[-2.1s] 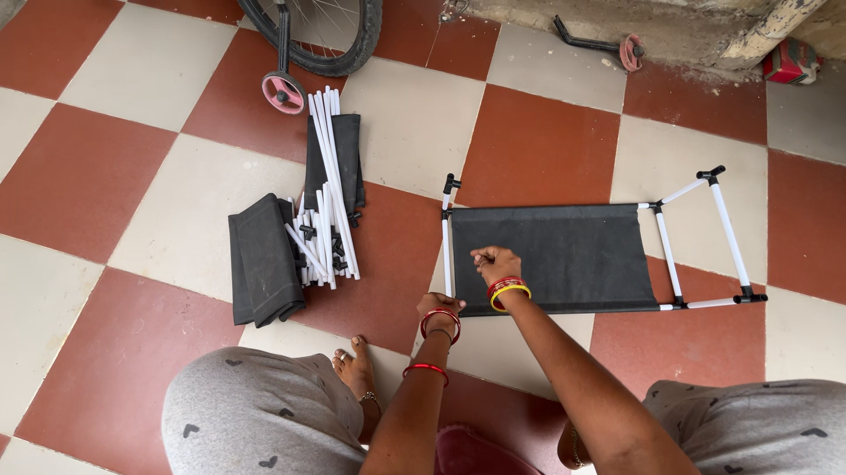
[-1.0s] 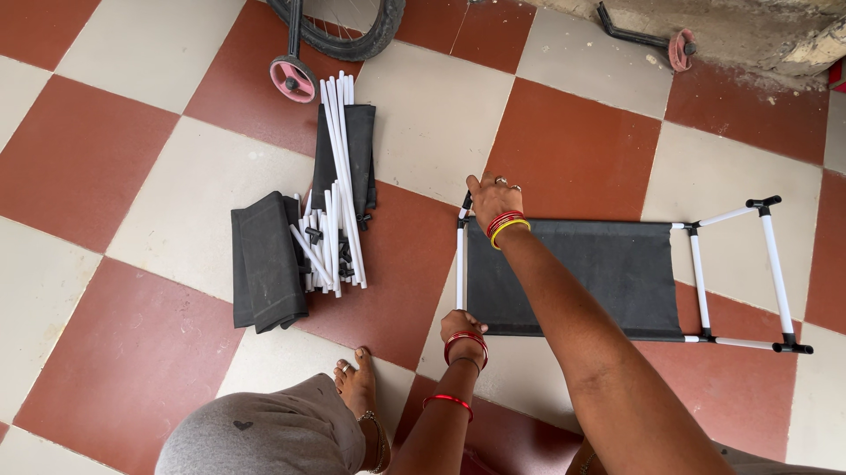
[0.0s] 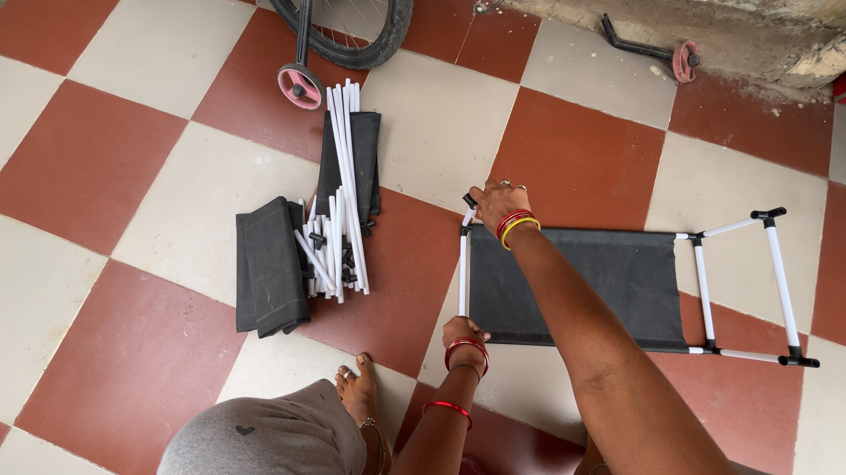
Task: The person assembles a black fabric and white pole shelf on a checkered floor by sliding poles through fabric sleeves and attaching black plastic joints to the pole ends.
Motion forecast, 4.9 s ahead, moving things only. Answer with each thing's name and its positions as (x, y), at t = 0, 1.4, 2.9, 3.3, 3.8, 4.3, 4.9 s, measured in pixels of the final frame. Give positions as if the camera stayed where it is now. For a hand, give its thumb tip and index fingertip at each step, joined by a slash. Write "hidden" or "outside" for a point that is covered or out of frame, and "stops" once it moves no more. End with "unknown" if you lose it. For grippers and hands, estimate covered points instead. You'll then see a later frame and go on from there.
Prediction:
black fabric shelf with white pole frame: (584, 288) (592, 294) (588, 305) (579, 295) (572, 287) stops
black plastic joint: (471, 201) (493, 253) (440, 300) (397, 272) (368, 266) (362, 265) hidden
left hand: (480, 333)/(481, 339) (484, 334)/(475, 335) (436, 305)/(436, 303) (396, 279)/(395, 277) (370, 271)/(371, 271) (357, 268)/(364, 269) (370, 276)/(376, 275)
right hand: (478, 211)/(484, 201) (506, 250)/(501, 270) (471, 333)/(476, 331) (464, 319)/(466, 319) (463, 322)/(467, 319) (459, 322)/(463, 317) (457, 314)/(461, 313)

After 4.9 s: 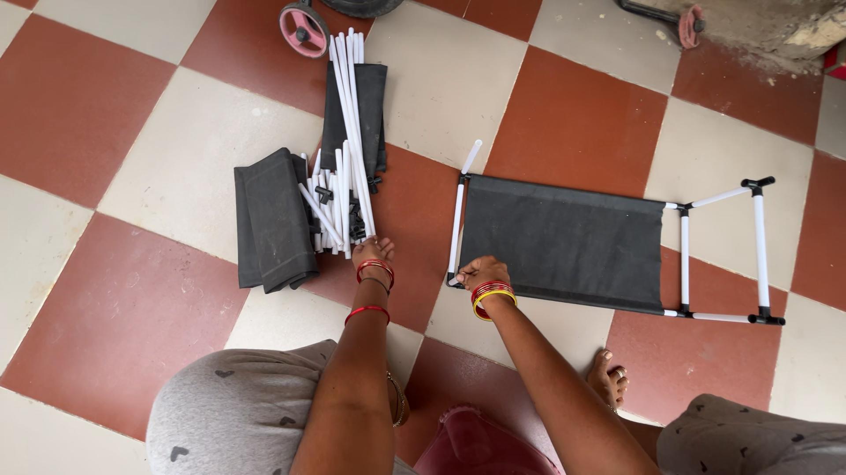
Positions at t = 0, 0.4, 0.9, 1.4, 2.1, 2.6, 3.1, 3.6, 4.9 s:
black fabric shelf with white pole frame: (568, 244) (574, 234) (577, 241) (572, 231) (545, 216) (529, 220) (516, 229) (521, 222) (532, 228)
white plastic pole: (761, 251) (761, 251) (761, 251) (761, 251) (761, 251) (761, 251) (761, 251) (761, 251) (708, 312)
black plastic joint: (765, 318) (765, 318) (765, 318) (765, 318) (711, 313) (673, 332) (625, 349) (613, 345) (648, 363)
left hand: (368, 237)/(374, 237) (456, 249)/(457, 242) (451, 293)/(451, 246) (435, 266)/(424, 213) (515, 296)/(512, 247) (523, 312)/(522, 283) (548, 341)/(554, 332) (578, 345)/(582, 324) (589, 348)/(582, 327)
right hand: (457, 275)/(460, 274) (467, 266)/(465, 245) (565, 290)/(588, 277) (637, 318)/(699, 333) (664, 302)/(680, 303) (638, 310)/(636, 318) (607, 322)/(603, 326) (590, 320)/(591, 325) (592, 305)/(585, 305)

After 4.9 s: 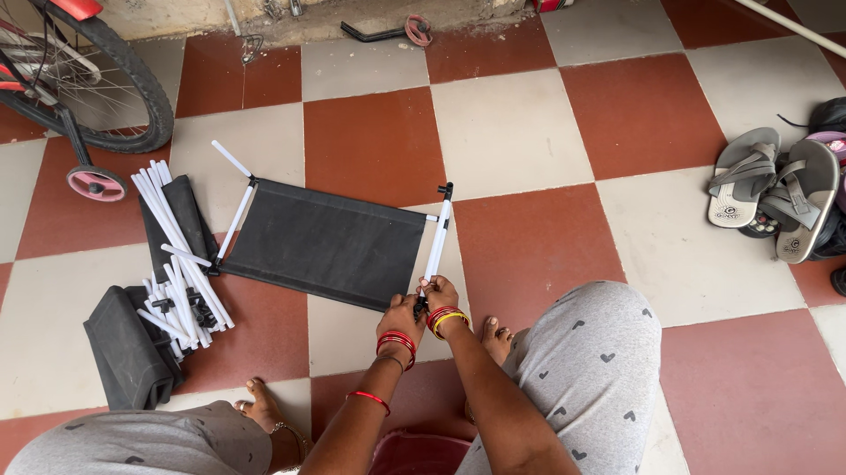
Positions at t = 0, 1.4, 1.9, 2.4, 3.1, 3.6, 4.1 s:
white plastic pole: (438, 241) (437, 260) (437, 250) (439, 248) (441, 244) (441, 251) (424, 252)
black plastic joint: (422, 303) (416, 321) (415, 307) (415, 310) (416, 304) (403, 309) (410, 321)
right hand: (422, 278)/(420, 281) (421, 282)/(426, 287) (425, 270)/(420, 271) (417, 277)/(426, 289) (428, 272)/(421, 278) (443, 272)/(431, 273) (413, 281)/(409, 274)

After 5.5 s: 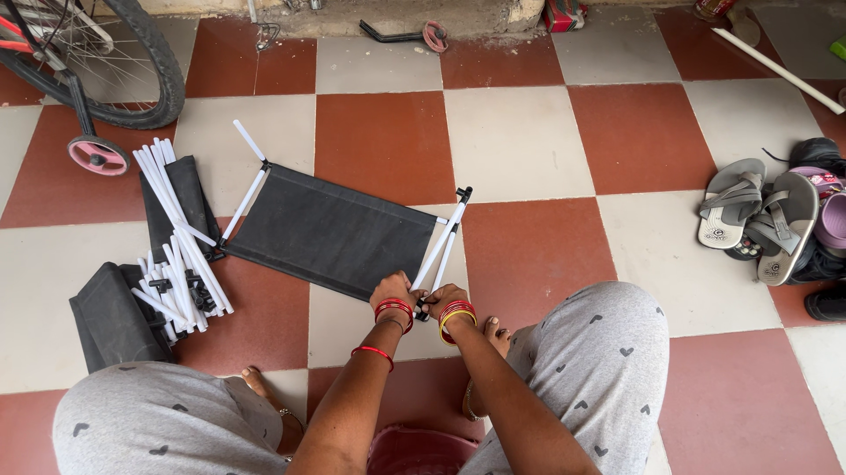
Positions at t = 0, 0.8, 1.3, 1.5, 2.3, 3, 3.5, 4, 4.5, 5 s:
left hand: (426, 294)/(406, 291) (410, 284)/(403, 289) (402, 274)/(403, 291) (419, 282)/(405, 288) (408, 273)/(406, 285) (411, 275)/(408, 284) (407, 276)/(412, 288) (410, 283)/(401, 280) (404, 275)/(397, 280) (392, 269)/(403, 288)

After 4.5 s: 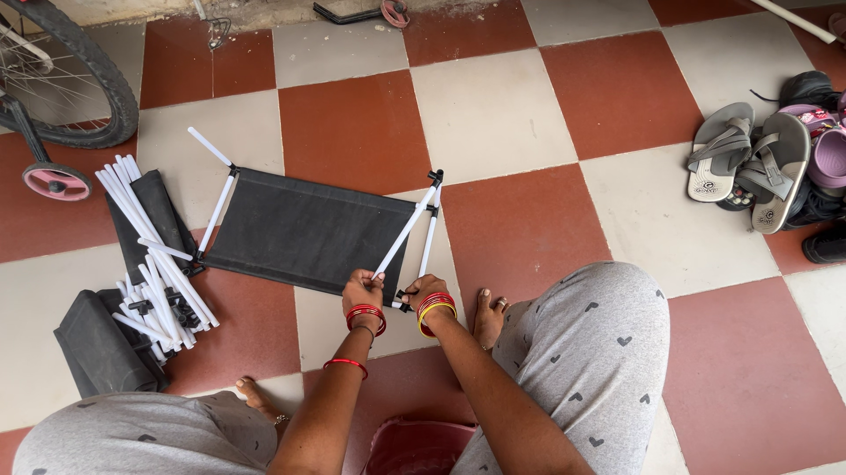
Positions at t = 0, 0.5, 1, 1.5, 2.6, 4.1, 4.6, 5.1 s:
left hand: (382, 275)/(376, 280) (370, 268)/(384, 286) (385, 269)/(381, 283) (388, 277)/(384, 287) (383, 278)/(379, 288) (386, 278)/(383, 284) (385, 275)/(382, 282) (371, 281)/(383, 297)

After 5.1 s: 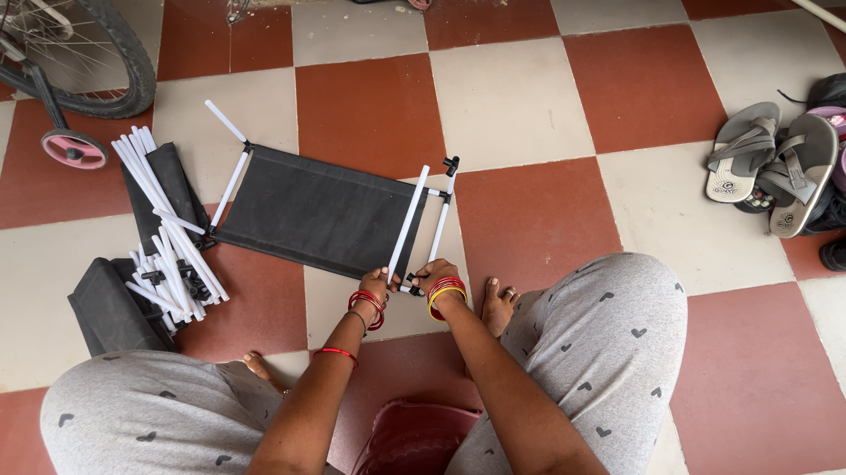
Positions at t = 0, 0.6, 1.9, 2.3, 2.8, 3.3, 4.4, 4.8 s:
white plastic pole: (407, 223) (377, 210) (166, 280) (180, 276) (172, 274) (172, 274) hidden hidden
left hand: (384, 267)/(396, 283) (365, 260)/(378, 269) (219, 307)/(221, 312) (217, 306)/(216, 308) (217, 314)/(201, 312) (270, 273)/(274, 269) (413, 274)/(401, 274) (414, 275)/(403, 273)
right hand: (412, 281)/(417, 278) (394, 262)/(397, 241) (282, 328)/(265, 315) (303, 331)/(291, 322) (318, 331)/(306, 323) (354, 328)/(342, 317) (406, 304)/(417, 295) (418, 280)/(411, 277)

